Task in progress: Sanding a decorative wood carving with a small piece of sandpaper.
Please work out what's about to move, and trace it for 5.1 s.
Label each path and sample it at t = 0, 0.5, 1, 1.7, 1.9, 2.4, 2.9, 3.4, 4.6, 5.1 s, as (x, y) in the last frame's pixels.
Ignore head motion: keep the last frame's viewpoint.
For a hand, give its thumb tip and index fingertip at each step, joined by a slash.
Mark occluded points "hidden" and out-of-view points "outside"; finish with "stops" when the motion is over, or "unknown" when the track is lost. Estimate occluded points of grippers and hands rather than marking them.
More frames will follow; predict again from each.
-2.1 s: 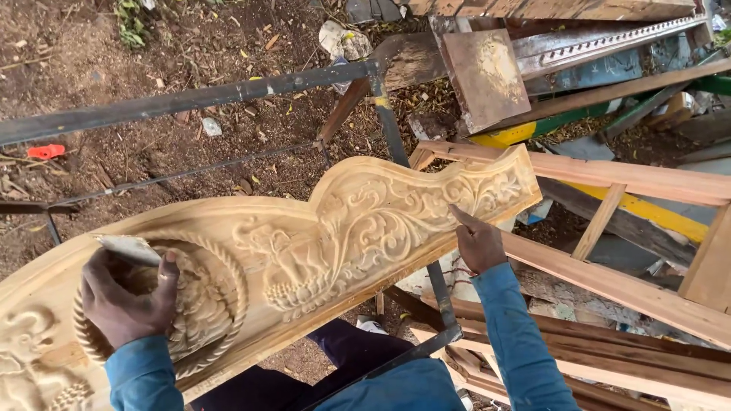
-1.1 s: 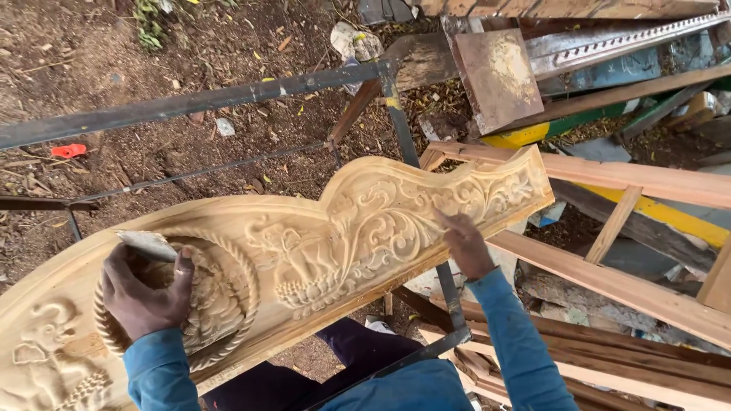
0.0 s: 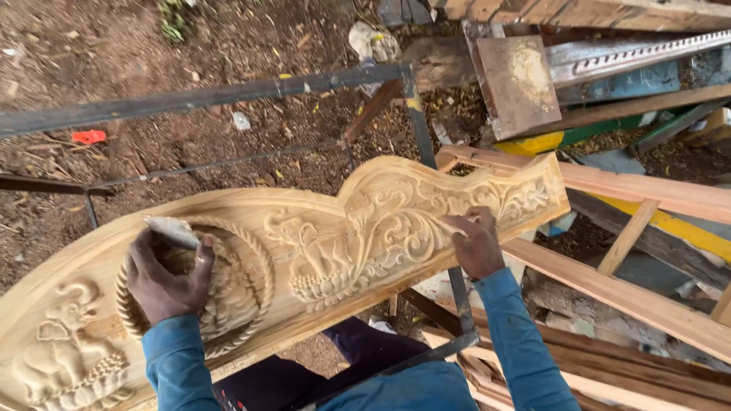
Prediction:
small flat grey sheet (sandpaper or scraper): (172, 231) (173, 233) (177, 232) (390, 298) (394, 315) (299, 248) (224, 193) stops
left hand: (211, 242)/(158, 234) (212, 243)/(155, 233) (212, 243)/(155, 230) (394, 318)/(374, 274) (391, 336)/(379, 289) (319, 268)/(275, 235) (255, 204)/(208, 191) (254, 204)/(203, 193) stops
right hand: (457, 236)/(445, 213) (464, 236)/(451, 208) (449, 235)/(437, 212) (440, 339)/(410, 291) (435, 355)/(403, 312) (456, 268)/(430, 258) (436, 210)/(424, 242) (422, 212)/(420, 208) (458, 203)/(418, 202) (454, 196)/(412, 204)

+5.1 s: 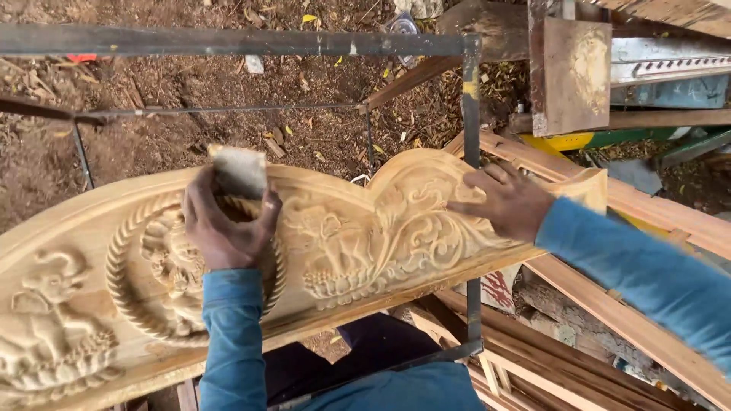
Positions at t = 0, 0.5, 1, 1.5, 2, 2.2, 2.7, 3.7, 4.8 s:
small flat grey sheet (sandpaper or scraper): (239, 171) (240, 174) (242, 174) (245, 167) (253, 167) (248, 164) (250, 158) (390, 381) (417, 396)
left hand: (269, 191)/(212, 169) (273, 187)/(217, 171) (275, 189)/(218, 169) (277, 185)/(224, 166) (280, 190)/(230, 169) (277, 185)/(228, 166) (280, 181)/(230, 158) (404, 397)/(367, 358) outside/(395, 363)
right hand: (495, 206)/(445, 207) (500, 211)/(449, 205) (502, 230)/(463, 204) (489, 232)/(455, 206) (476, 235)/(463, 220) (461, 218)/(456, 208) (484, 223)/(464, 210) (444, 393)/(415, 367) outside/(429, 394)

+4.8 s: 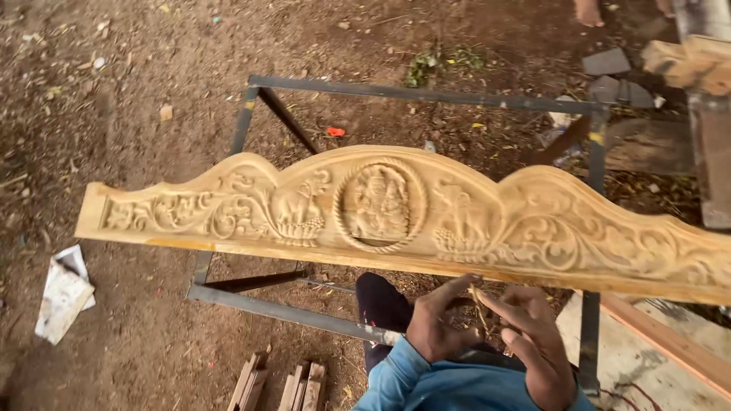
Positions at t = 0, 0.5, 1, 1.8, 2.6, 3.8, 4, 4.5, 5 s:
small flat grey sheet (sandpaper or scraper): (479, 308) (452, 276) (436, 156) stops
left hand: (476, 329)/(468, 274) (451, 312)/(448, 263) (458, 172)/(431, 153) (463, 161)/(435, 147) (458, 167)/(429, 153) stops
right hand: (509, 333)/(489, 293) (528, 345)/(502, 323) (586, 268)/(576, 249) (596, 245)/(583, 226) (588, 249)/(622, 225) (568, 248)/(613, 220) (564, 237)/(607, 208) (588, 237)/(621, 192) (567, 256)/(568, 231)

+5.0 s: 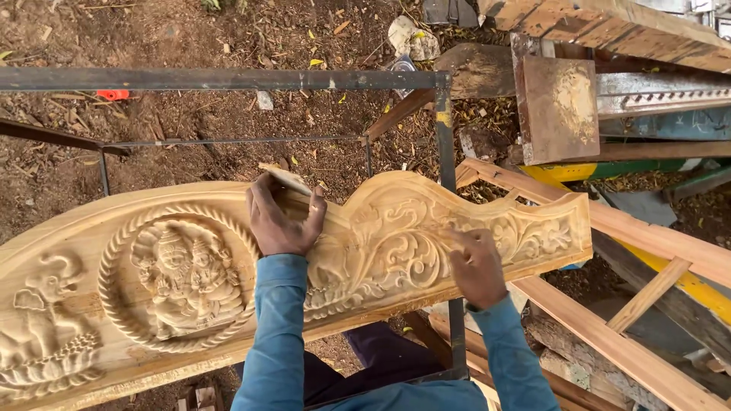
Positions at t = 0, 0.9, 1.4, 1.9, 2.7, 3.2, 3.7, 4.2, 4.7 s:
right hand: (454, 253)/(451, 224) (430, 246)/(438, 229) (490, 248)/(481, 232) (464, 228)/(444, 242) (505, 227)/(492, 235) (502, 239)/(481, 236) (477, 234)/(466, 245) (479, 233)/(456, 238) (474, 232)/(464, 211)

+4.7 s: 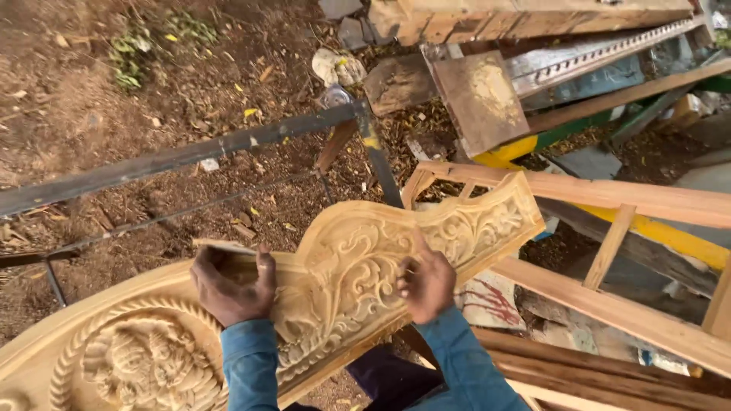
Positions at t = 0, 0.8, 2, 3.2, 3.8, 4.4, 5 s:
small flat grey sheet (sandpaper or scraper): (225, 248) (230, 250) (231, 246) (232, 248) (226, 245) (232, 246) (237, 239)
right hand: (424, 248)/(412, 228) (426, 236)/(430, 270) (415, 239)/(418, 267) (425, 245)/(416, 261) (406, 260)/(399, 270) (411, 260)/(405, 238) (384, 268)/(388, 288)

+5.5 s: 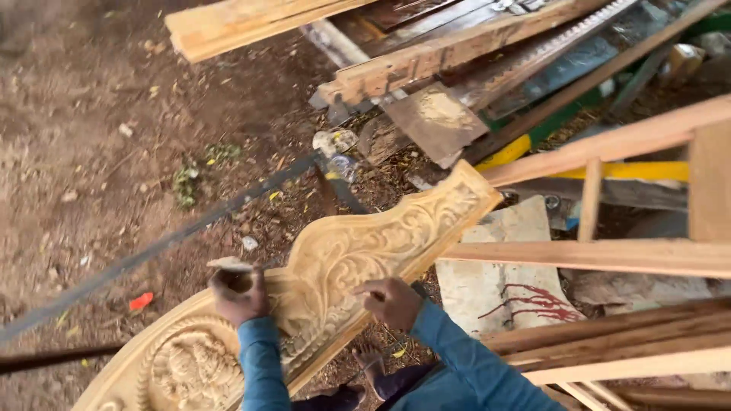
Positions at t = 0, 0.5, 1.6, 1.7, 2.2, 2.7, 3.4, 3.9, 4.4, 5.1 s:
small flat grey sheet (sandpaper or scraper): (231, 265) (309, 309) (395, 349) (397, 308) (372, 202) (417, 128) (421, 140) (420, 145) stops
left hand: (257, 266)/(231, 269) (341, 340)/(314, 309) (412, 365)/(398, 319) (409, 345)/(394, 305) (395, 222)/(370, 204) (430, 142)/(412, 126) (431, 153)/(410, 136) (429, 156)/(408, 140) stops
right hand: (367, 300)/(353, 295) (434, 328)/(414, 317) (483, 378)/(445, 354) (531, 359)/(493, 328) (511, 212)/(490, 200) (486, 201)/(477, 192) (484, 214)/(477, 217) (485, 206)/(475, 201) (485, 211)/(473, 202) (477, 206)/(477, 200)

